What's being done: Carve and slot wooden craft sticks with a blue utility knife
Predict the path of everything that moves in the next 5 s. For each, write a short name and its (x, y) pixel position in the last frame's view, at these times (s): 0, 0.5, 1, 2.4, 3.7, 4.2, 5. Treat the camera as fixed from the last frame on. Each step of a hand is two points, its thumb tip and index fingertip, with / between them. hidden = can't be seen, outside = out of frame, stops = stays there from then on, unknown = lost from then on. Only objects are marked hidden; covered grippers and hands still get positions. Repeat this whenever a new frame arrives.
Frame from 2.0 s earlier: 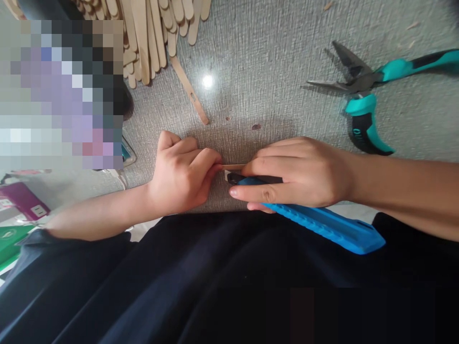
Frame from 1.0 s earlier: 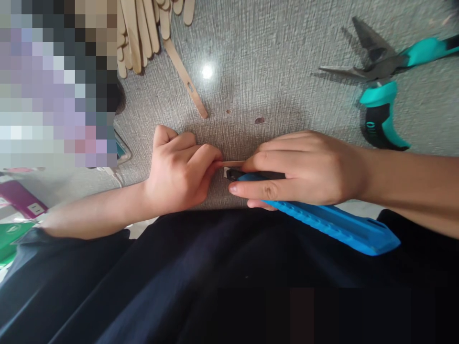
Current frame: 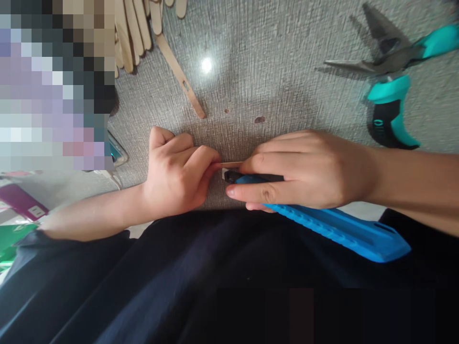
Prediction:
blue utility knife: (316, 216) (318, 219) (328, 223) (333, 222) (321, 220) (322, 221) (317, 218)
right hand: (241, 196)/(229, 192) (241, 192)/(237, 191) (246, 192)/(246, 191) (254, 193)/(243, 191) (252, 195)/(234, 190) (251, 192)/(232, 190) (247, 194)/(233, 190)

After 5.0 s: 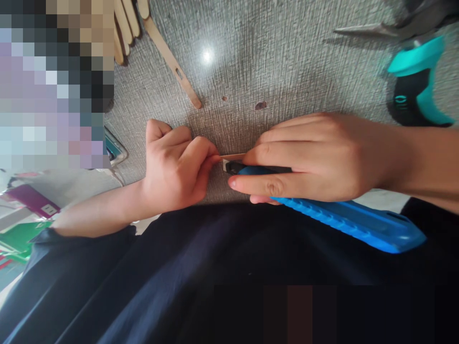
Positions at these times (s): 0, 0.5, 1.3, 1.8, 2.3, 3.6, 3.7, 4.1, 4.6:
blue utility knife: (324, 209) (326, 208) (342, 211) (329, 212) (321, 212) (332, 213) (334, 212) (344, 214) hidden
wooden craft stick: (227, 158) (227, 157) (229, 158) (228, 160) (228, 158) (228, 158) (229, 159) (230, 159) (226, 143)
left hand: (213, 153)/(206, 162) (213, 152)/(205, 161) (215, 154)/(207, 162) (215, 155)/(207, 162) (212, 153)/(207, 161) (213, 154)/(205, 163) (213, 155)/(206, 163) (213, 154)/(207, 163) (207, 149)/(206, 152)
right hand: (248, 187)/(233, 183) (246, 188)/(231, 182) (253, 185)/(239, 181) (256, 195)/(233, 185) (250, 193)/(233, 185) (245, 184)/(242, 184) (248, 182)/(243, 182) (250, 185)/(253, 186) unknown

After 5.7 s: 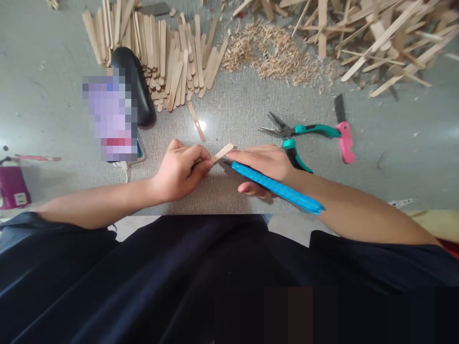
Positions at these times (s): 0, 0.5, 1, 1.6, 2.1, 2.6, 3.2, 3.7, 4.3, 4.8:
blue utility knife: (273, 185) (262, 194) (266, 189) (261, 202) (260, 197) (259, 196) (259, 197) (260, 199) (264, 199) (265, 201)
wooden craft stick: (219, 156) (213, 160) (210, 163) (218, 163) (216, 165) (216, 165) (216, 165) (216, 165) (216, 168) (217, 169)
left hand: (208, 161)/(204, 168) (210, 170)/(212, 151) (209, 165)/(210, 157) (203, 160)/(205, 165) (205, 162)/(206, 167) (205, 163)/(206, 167) (205, 162)/(206, 167) (204, 161)/(204, 168) (201, 164)/(201, 170) (203, 164)/(200, 172)
right hand: (236, 195)/(220, 159) (225, 199)/(216, 170) (230, 194)/(221, 168) (224, 188)/(216, 180) (222, 182)/(214, 182) (222, 182)/(212, 182) (222, 183)/(211, 180) (222, 181)/(213, 185) (224, 179)/(216, 186) (226, 181)/(218, 188)

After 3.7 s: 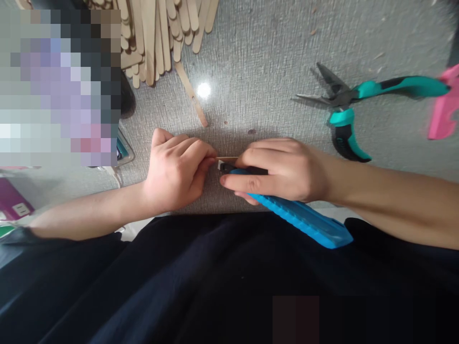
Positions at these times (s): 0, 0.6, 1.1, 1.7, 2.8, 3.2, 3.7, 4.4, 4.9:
blue utility knife: (286, 208) (292, 211) (294, 212) (297, 214) (320, 218) (350, 191) (334, 188) (340, 191) (307, 181)
wooden craft stick: (223, 159) (224, 161) (225, 164) (224, 166) (224, 164) (224, 148) (221, 153) stops
left hand: (207, 156)/(207, 162) (204, 159)/(204, 164) (206, 159)/(204, 167) (208, 162)/(205, 169) (209, 160)/(208, 166) (205, 155)/(211, 152) (202, 154)/(208, 150) (206, 162)/(212, 148) (219, 166)/(210, 150)
right hand: (232, 183)/(221, 183) (234, 182)/(224, 187) (238, 185)/(227, 188) (241, 190)/(229, 190) (254, 202)/(238, 197) (257, 175)/(247, 144) (259, 168)/(246, 142) (256, 178)/(239, 159) (242, 167)/(222, 151)

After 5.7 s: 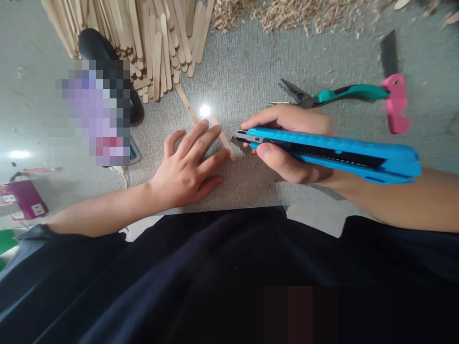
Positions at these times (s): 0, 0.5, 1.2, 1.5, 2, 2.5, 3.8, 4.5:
blue utility knife: (324, 153) (306, 157) (291, 176) (295, 165) (259, 201) (231, 171) (245, 163) (246, 163)
wooden craft stick: (222, 138) (225, 138) (226, 138) (222, 139) (206, 137) (190, 119) (201, 132) (202, 132)
left hand: (217, 176)/(228, 153) (218, 179)/(234, 150) (218, 178)/(232, 154) (214, 173)/(220, 164) (221, 168)/(217, 167) (187, 136)/(192, 158) (196, 146)/(191, 176) (198, 147)/(198, 170)
right hand: (251, 151)/(241, 135) (237, 147)/(242, 139) (234, 152)/(228, 150) (235, 148)/(231, 143) (215, 180)/(214, 178) (207, 158)/(221, 147) (230, 166)/(232, 158) (228, 163)/(230, 157)

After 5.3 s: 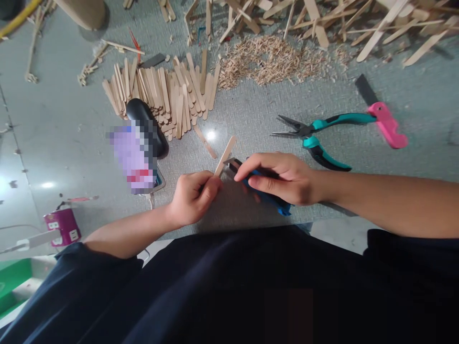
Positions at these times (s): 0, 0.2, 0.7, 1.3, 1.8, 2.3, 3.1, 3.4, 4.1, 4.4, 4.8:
blue utility knife: (260, 185) (261, 187) (263, 188) (260, 187) (265, 201) (259, 198) (252, 194) (253, 194) (257, 201) (259, 208) (261, 202)
left hand: (219, 177)/(219, 195) (220, 177)/(225, 187) (225, 178)/(226, 186) (227, 179)/(226, 183) (228, 176)/(221, 181) (232, 175)/(218, 181) (226, 169)/(212, 177) (229, 169)/(214, 176) (224, 170)/(214, 177) (222, 171)/(216, 181) (222, 172)/(217, 180)
right hand: (243, 183)/(235, 184) (241, 180)/(237, 164) (243, 187)/(226, 165) (240, 182)/(222, 166) (231, 182)/(226, 180) (226, 179)/(220, 180) (222, 174)/(223, 179) (223, 174)/(235, 185) (222, 175)/(241, 185) (221, 177)/(233, 193) (222, 180)/(235, 190)

